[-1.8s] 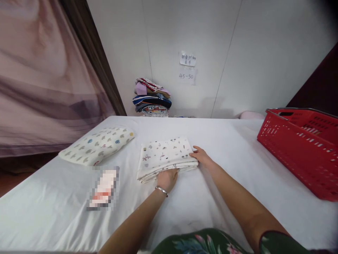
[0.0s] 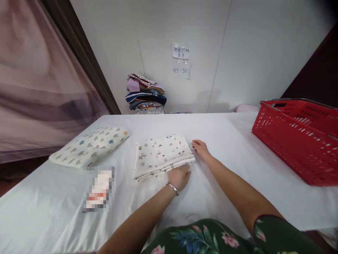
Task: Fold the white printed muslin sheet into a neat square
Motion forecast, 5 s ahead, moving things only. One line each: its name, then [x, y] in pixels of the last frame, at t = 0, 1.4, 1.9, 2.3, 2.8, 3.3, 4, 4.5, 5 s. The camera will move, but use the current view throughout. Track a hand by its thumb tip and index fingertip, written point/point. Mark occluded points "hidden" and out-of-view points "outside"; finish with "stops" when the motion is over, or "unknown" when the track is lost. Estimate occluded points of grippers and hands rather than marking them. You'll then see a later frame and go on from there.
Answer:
left hand: [189, 171]/[188, 168] [186, 159]/[183, 156] [190, 160]/[187, 155] [189, 158]/[186, 156] [189, 159]/[187, 157] [189, 157]/[186, 156] [189, 159]/[187, 159] [189, 161]/[189, 154] [159, 178]/[161, 173]
right hand: [191, 143]/[190, 141] [196, 158]/[195, 154] [196, 158]/[195, 156] [196, 159]/[195, 156] [195, 157]/[194, 154] [194, 159]/[193, 153] [193, 157]/[193, 149] [195, 159]/[194, 150] [195, 156]/[194, 148]

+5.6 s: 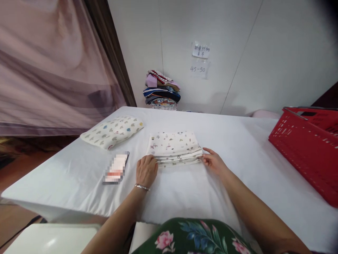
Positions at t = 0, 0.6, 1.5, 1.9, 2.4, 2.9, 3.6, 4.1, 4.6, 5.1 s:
left hand: [157, 163]/[158, 162] [156, 166]/[157, 164] [156, 167]/[158, 165] [155, 167]/[157, 165] [173, 164]/[174, 158] [193, 154]/[192, 154] [174, 154]/[172, 147] [153, 151]/[149, 147] [155, 146]/[152, 151] [158, 137]/[156, 137]
right hand: [203, 155]/[203, 148] [202, 158]/[201, 150] [199, 157]/[201, 149] [198, 157]/[197, 149] [198, 160]/[201, 150] [199, 159]/[199, 152] [186, 158]/[186, 146] [195, 149]/[196, 146] [189, 149]/[195, 140] [193, 141]/[200, 133]

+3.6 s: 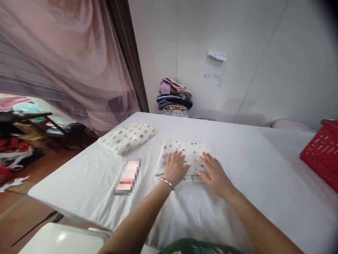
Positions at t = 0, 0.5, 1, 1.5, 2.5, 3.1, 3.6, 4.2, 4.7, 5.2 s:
white printed muslin sheet: [185, 159] [188, 162] [187, 161] [190, 155] [200, 148] stops
left hand: [189, 167]/[186, 158] [166, 161]/[161, 156] [167, 155]/[164, 160] [172, 147]/[169, 146] [173, 154]/[173, 151] [176, 154]/[176, 152] [177, 153]/[177, 152] [177, 154]/[177, 151] [178, 152]/[177, 151] [174, 152]/[175, 152]
right hand: [203, 173]/[202, 159] [211, 162]/[211, 158] [203, 161]/[210, 151] [209, 153]/[216, 144] [209, 161]/[209, 161] [192, 157]/[189, 157] [183, 151]/[180, 148] [182, 149]/[180, 148] [182, 150]/[180, 149] [180, 154]/[179, 149]

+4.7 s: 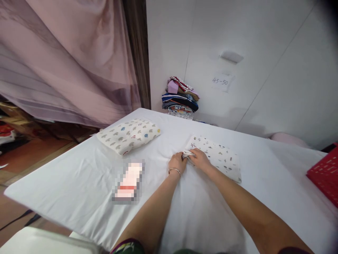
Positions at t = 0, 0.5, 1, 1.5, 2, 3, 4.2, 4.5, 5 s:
left hand: [186, 158]/[184, 156] [181, 157]/[182, 157] [181, 157]/[180, 155] [180, 158]/[180, 155] [182, 154]/[179, 152] [181, 153]/[178, 150] [180, 153]/[178, 151] stops
right hand: [191, 155]/[188, 155] [189, 160]/[187, 154] [188, 154]/[187, 156] [187, 156]/[186, 158] [186, 160]/[184, 158] [223, 182]/[217, 173] [191, 164]/[188, 163] [206, 172]/[201, 167] [246, 191]/[241, 184]

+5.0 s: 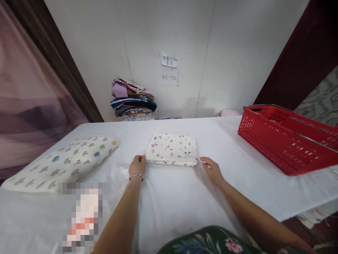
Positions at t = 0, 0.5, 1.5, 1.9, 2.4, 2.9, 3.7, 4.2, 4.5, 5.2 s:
left hand: [144, 156]/[144, 158] [180, 163]/[181, 155] [191, 160]/[190, 154] [190, 160]/[190, 154] [195, 158]/[192, 155] [191, 154]/[190, 158] [186, 154]/[185, 155] [187, 159]/[188, 156] [192, 164]/[192, 153] [186, 150]/[183, 147]
right hand: [202, 165]/[199, 161] [199, 162]/[199, 159] [196, 160]/[195, 161] [193, 160]/[196, 163] [195, 158]/[195, 162] [195, 157]/[196, 161] [199, 152]/[198, 151] [193, 142]/[193, 140] [194, 140]/[194, 137] [192, 141]/[193, 135]

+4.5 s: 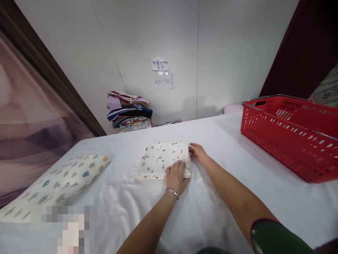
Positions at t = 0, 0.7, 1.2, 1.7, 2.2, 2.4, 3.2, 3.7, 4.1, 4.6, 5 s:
white printed muslin sheet: [164, 160] [161, 161] [162, 160] [161, 161] [164, 160] [164, 160] [163, 160] [186, 159] [181, 178] [183, 178] [179, 181]
left hand: [186, 178]/[185, 164] [177, 163]/[175, 159] [177, 163]/[175, 158] [178, 163]/[176, 159] [183, 171]/[183, 166] [183, 172]/[183, 166] [177, 168]/[180, 156] [165, 134]/[166, 126] [154, 170]/[156, 168] [154, 169]/[147, 166] [146, 169]/[147, 168]
right hand: [188, 147]/[190, 143] [187, 148]/[189, 141] [186, 147]/[186, 147] [186, 159]/[186, 159] [187, 167]/[186, 166] [188, 170]/[187, 169] [191, 160]/[189, 162] [208, 146]/[205, 137] [189, 155]/[190, 150] [183, 155]/[184, 149] [155, 165]/[148, 164]

